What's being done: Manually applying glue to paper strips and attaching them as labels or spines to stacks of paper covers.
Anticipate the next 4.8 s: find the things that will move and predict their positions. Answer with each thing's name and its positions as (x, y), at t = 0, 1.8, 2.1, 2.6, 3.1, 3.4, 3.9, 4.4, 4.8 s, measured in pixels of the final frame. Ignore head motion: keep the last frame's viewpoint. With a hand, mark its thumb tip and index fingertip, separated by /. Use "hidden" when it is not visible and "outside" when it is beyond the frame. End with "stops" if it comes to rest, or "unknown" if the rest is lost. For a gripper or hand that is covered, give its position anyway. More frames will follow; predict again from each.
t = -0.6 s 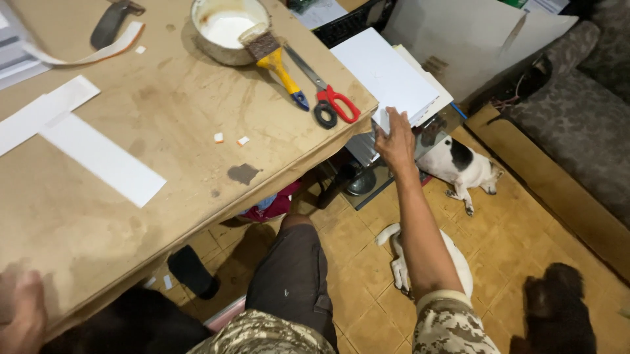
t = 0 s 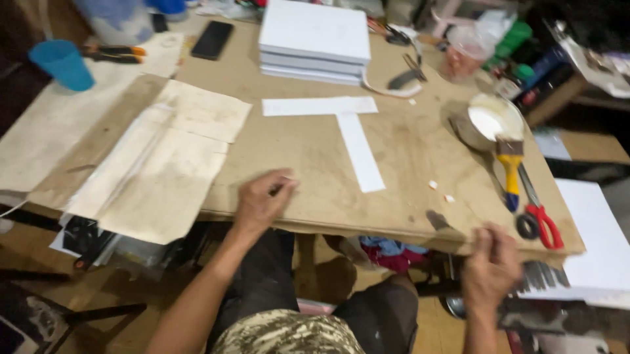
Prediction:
white paper block: (315, 31) (280, 13) outside (294, 178) stops
white paper strip: (360, 151) (356, 148) (348, 138) (406, 118) (327, 215) (331, 223) (324, 246) (326, 238) (333, 241)
left hand: (294, 184)/(291, 171) outside outside (299, 231)/(302, 219) (314, 193)/(308, 206) (313, 220)/(324, 207) (309, 234)/(317, 229) (313, 238)/(323, 224) (311, 246)/(314, 225)
right hand: (485, 232)/(490, 225) (349, 174)/(374, 158) (362, 172)/(375, 149) (419, 162)/(431, 142) (348, 232)/(355, 212) (335, 245)/(348, 218) (320, 264)/(334, 240) (409, 334)/(435, 291) (339, 264)/(354, 232)

